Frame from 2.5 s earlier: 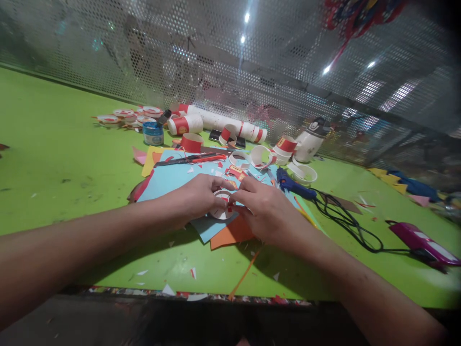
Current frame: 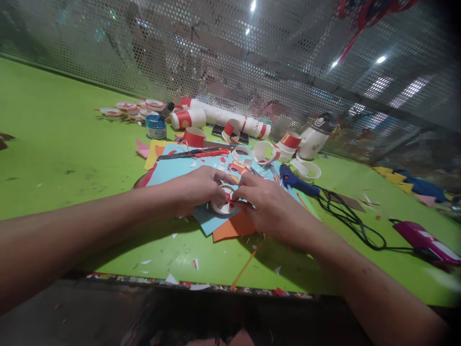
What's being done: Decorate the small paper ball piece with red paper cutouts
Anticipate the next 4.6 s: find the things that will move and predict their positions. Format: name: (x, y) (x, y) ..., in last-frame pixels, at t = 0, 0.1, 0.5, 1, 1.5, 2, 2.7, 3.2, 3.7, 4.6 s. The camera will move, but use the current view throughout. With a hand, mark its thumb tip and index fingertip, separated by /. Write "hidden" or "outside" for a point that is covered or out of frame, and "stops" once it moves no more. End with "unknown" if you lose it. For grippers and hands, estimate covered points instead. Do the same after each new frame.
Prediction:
left hand: (232, 205)/(244, 186) (231, 205)/(242, 186) (231, 204)/(242, 186) (229, 204)/(243, 190) (229, 205)/(243, 189) (230, 195)/(236, 177) (229, 197)/(235, 179) (235, 194)/(239, 180) (235, 194)/(237, 182) (242, 187)/(236, 188)
right hand: (242, 201)/(234, 207) (243, 202)/(235, 207) (245, 202)/(238, 207) (244, 200)/(237, 204) (240, 191)/(237, 198) (247, 202)/(245, 209) (249, 199)/(248, 208) (246, 191)/(239, 196) (249, 191)/(237, 195) (250, 184)/(242, 184)

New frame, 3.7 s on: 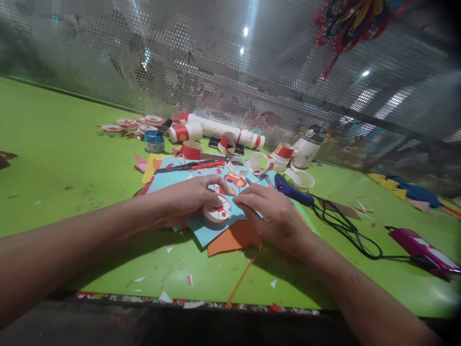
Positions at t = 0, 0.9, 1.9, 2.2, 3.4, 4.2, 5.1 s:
small red paper cutout: hidden (239, 189) (237, 203) (233, 206) stops
left hand: (229, 206)/(231, 194) (235, 200)/(229, 201) (226, 213)/(235, 190) (228, 215)/(240, 186) (237, 207)/(234, 200) stops
right hand: (242, 203)/(231, 207) (242, 197)/(235, 197) (241, 203)/(239, 207) (237, 206)/(235, 211) (234, 202)/(233, 207) stops

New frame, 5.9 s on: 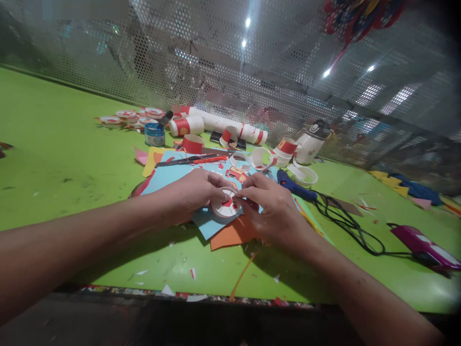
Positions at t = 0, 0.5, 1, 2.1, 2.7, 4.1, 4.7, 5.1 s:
round white paper cup base with red decorations: (225, 203) (225, 204) (224, 205) (223, 207) (223, 208) (223, 213) stops
left hand: (234, 201)/(235, 194) (232, 202)/(235, 194) (233, 204)/(236, 196) (231, 205)/(235, 199) (232, 206)/(234, 200) (231, 208)/(233, 203) stops
right hand: (241, 197)/(235, 204) (241, 198)/(236, 205) (243, 199)/(236, 207) (243, 211)/(238, 218) (243, 203)/(237, 211) (244, 205)/(241, 208) (242, 209)/(234, 217) (243, 209)/(235, 215)

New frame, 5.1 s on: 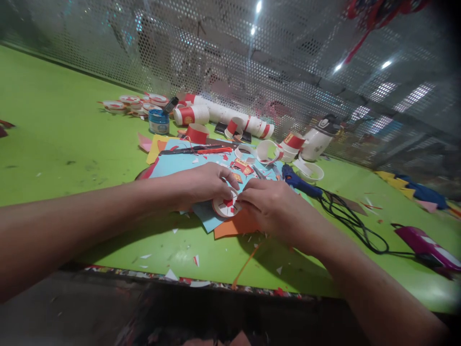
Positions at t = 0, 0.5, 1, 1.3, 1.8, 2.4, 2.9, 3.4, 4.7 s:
round white paper cup base with red decorations: (227, 204) (226, 205) (227, 205) (227, 205) (227, 207) (227, 207) (228, 204) (233, 201) (234, 188)
small red paper cutout: hidden hidden hidden hidden (237, 203) (238, 203) (239, 201) (242, 196) (242, 183)
left hand: (236, 201)/(239, 190) (234, 202)/(240, 190) (234, 201)/(240, 189) (234, 202)/(239, 189) (235, 203)/(240, 189) (236, 202)/(240, 188) (239, 201)/(244, 190) (246, 198)/(246, 185) (245, 184)/(241, 177)
right hand: (248, 201)/(239, 206) (247, 204)/(240, 211) (244, 200)/(238, 206) (242, 201)/(237, 206) (239, 203)/(239, 207) (240, 200)/(241, 206) (245, 192)/(250, 200) (243, 193)/(252, 206) (250, 191)/(238, 194)

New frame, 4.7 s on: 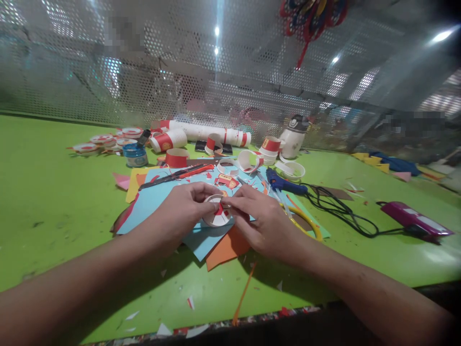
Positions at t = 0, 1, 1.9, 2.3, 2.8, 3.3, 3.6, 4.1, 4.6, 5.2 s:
left hand: (227, 204)/(223, 197) (228, 205)/(224, 199) (233, 208)/(229, 200) (232, 211)/(227, 192) (227, 208)/(225, 192) (229, 209)/(229, 199) (232, 206)/(229, 199) (237, 208)/(230, 199) (237, 210)/(229, 200) (228, 205)/(230, 198)
right hand: (233, 211)/(222, 216) (233, 207)/(222, 212) (228, 202)/(232, 210) (227, 202)/(229, 212) (233, 191)/(237, 211) (227, 212)/(229, 221) (226, 212)/(227, 221) stops

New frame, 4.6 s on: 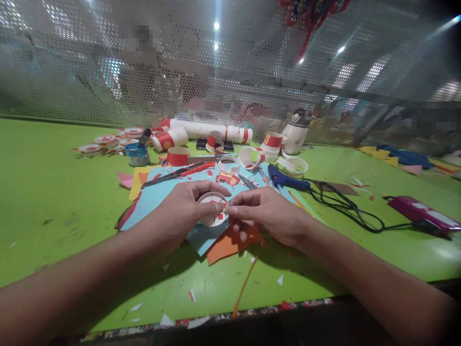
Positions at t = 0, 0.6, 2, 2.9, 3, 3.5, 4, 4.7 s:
left hand: (236, 206)/(229, 196) (226, 201)/(229, 195) (226, 205)/(229, 194) (229, 208)/(230, 194) (228, 208)/(231, 196) (234, 206)/(230, 195) (230, 209)/(229, 201) (223, 208)/(229, 188)

